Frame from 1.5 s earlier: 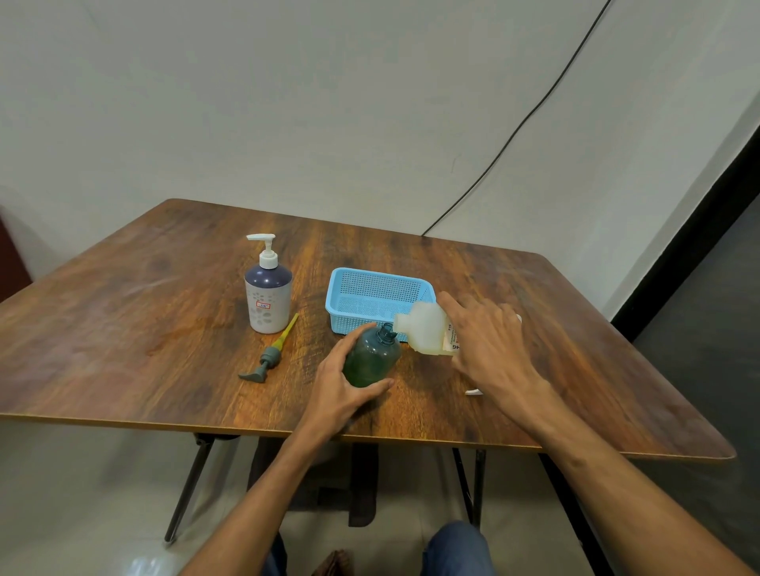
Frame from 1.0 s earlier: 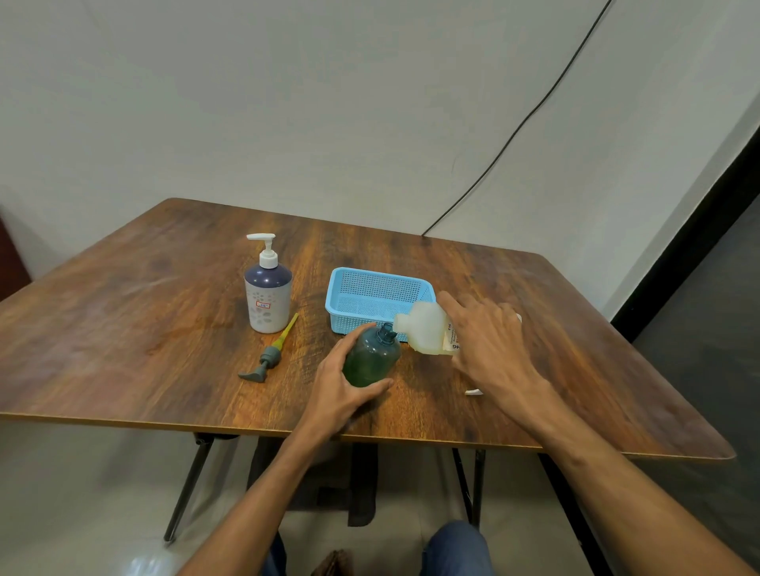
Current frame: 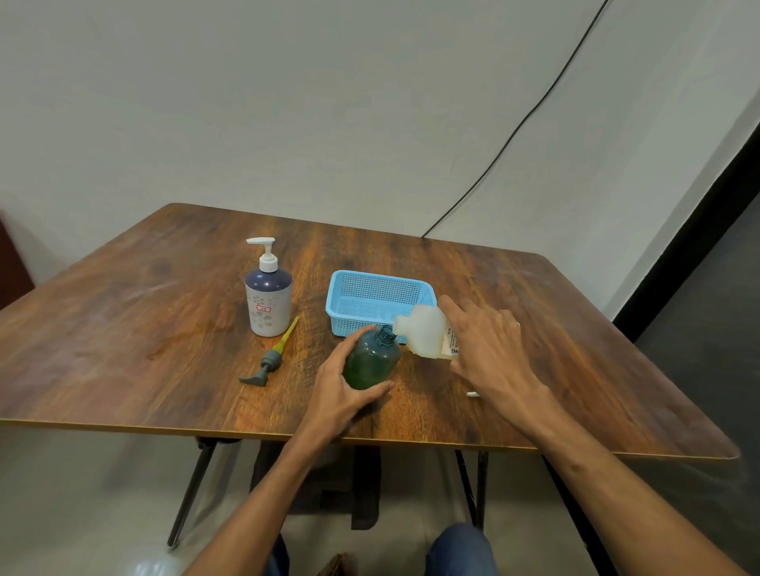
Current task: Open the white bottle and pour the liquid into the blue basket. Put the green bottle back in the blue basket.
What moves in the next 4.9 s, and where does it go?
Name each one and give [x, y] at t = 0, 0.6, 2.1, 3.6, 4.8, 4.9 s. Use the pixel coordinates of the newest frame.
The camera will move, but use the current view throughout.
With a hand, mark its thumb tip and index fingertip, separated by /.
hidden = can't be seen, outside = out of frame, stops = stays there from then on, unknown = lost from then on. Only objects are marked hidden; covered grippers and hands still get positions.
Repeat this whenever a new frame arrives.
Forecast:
white jug of yellow liquid: [435, 334] [429, 339] [447, 356] stops
gray-green pump with yellow tube: [271, 360] [271, 360] [271, 360] [271, 360] [282, 353] [286, 350]
left hand: [394, 385]/[371, 327] [388, 381]/[366, 327] [374, 409]/[342, 332] [360, 410]/[325, 351] [293, 361]/[277, 339] [295, 360]/[279, 337]
right hand: [444, 355]/[440, 296] [429, 372]/[439, 316] [420, 369]/[462, 327] [440, 387]/[476, 366] [337, 380]/[376, 339] [338, 381]/[375, 340]

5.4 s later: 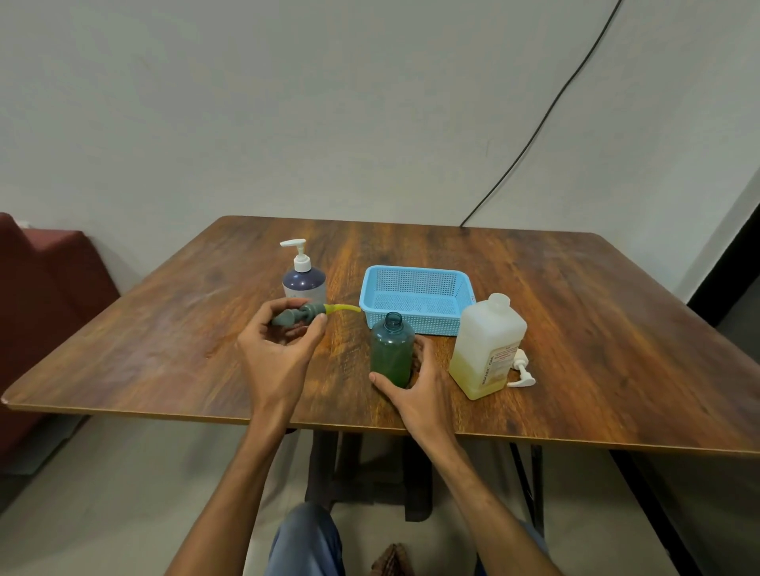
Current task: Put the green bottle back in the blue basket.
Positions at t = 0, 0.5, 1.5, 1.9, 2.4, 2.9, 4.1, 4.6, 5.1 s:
gray-green pump with yellow tube: [311, 314] [330, 271] [392, 307] stops
left hand: [324, 317]/[307, 303] [349, 278]/[329, 259] [404, 312]/[386, 299] [398, 317]/[387, 298] [392, 321]/[388, 294] [404, 319]/[390, 297] [408, 318]/[390, 303] [392, 322]/[391, 296] [414, 317]/[400, 299]

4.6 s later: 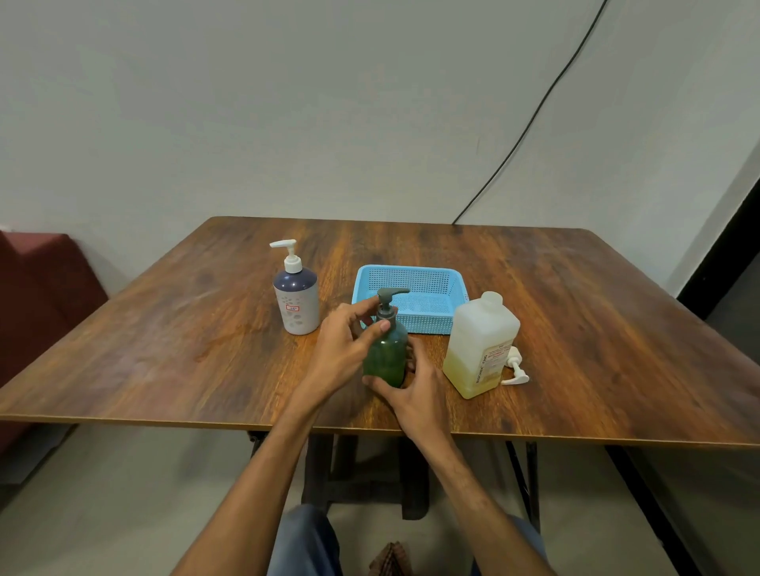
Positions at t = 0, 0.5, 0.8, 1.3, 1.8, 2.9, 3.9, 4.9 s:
green translucent bottle: [387, 352] [392, 353] [386, 352] [388, 351] [389, 352] [384, 352] [389, 262] [383, 280]
gray-green pump with yellow tube: [386, 309] [387, 309] [385, 308] [387, 309] [387, 310] [385, 312] [391, 227] [383, 255]
left hand: [385, 322]/[383, 295] [406, 316]/[392, 299] [385, 323]/[374, 308] [384, 320]/[384, 299] [386, 322]/[385, 301] [412, 364]/[377, 322] [400, 273]/[383, 246] [390, 295]/[372, 253]
right hand: [364, 376]/[397, 330] [364, 376]/[396, 333] [365, 375]/[397, 331] [367, 374]/[398, 330] [368, 374]/[397, 331] [372, 390]/[395, 341] [369, 388]/[397, 339] [365, 387]/[389, 341]

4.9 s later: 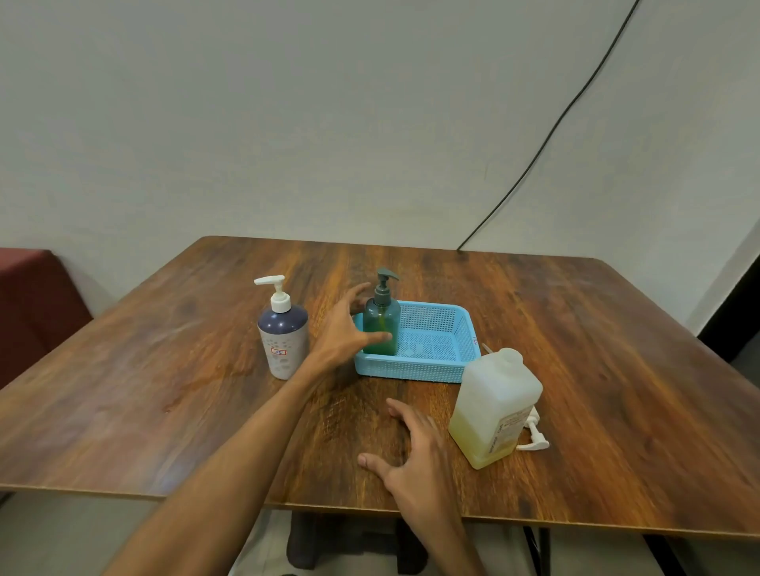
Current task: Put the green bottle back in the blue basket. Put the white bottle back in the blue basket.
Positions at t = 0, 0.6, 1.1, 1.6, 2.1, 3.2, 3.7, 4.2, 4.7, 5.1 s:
purple bottle with white label: [284, 342] [284, 342] [288, 341] [361, 390] [386, 403] [390, 404] stops
white pump with clear tube: [280, 300] [280, 300] [283, 299] [356, 341] [389, 363] [389, 362] [390, 363] [390, 363] [390, 363] [391, 352]
left hand: [389, 338]/[370, 289] [286, 348]/[267, 340] [309, 344]/[266, 311] [384, 395]/[344, 345] [408, 425]/[374, 363] [389, 370]/[385, 348] [405, 369]/[401, 344] [397, 370]/[397, 340] [396, 372]/[395, 342] [406, 360]/[386, 339]
right hand: [357, 453]/[387, 396] [362, 448]/[391, 399] [366, 444]/[393, 397] [358, 451]/[403, 390] [364, 440]/[410, 377] [359, 433]/[402, 374] stops

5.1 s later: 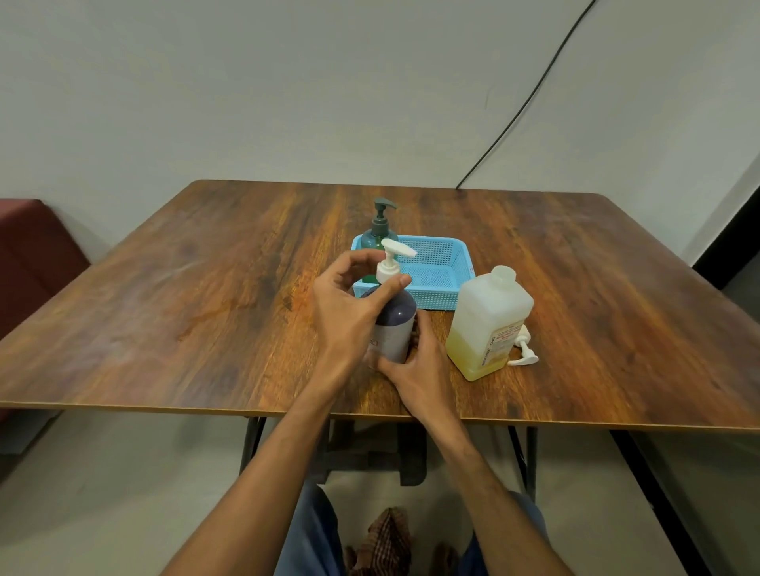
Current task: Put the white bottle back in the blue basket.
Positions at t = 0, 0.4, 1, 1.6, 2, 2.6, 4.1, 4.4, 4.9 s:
white jug of yellow liquid: [488, 324] [488, 324] [488, 324] [488, 324] [488, 324] [488, 324] [485, 294] [482, 292] [480, 286]
white pump with clear tube: [388, 270] [367, 230] [282, 221] [287, 317] [298, 341] stops
left hand: [403, 278]/[384, 260] [380, 237]/[361, 221] [291, 227]/[270, 213] [302, 318]/[285, 303] [312, 343]/[301, 323] [339, 335]/[315, 311] [435, 342]/[387, 293] stops
right hand: [360, 349]/[402, 299] [360, 351]/[401, 302] [361, 352]/[400, 304] [360, 350]/[402, 302] [360, 354]/[401, 303] [372, 358]/[416, 314] [485, 330]/[501, 269] [490, 329]/[501, 265] [502, 325]/[497, 259]

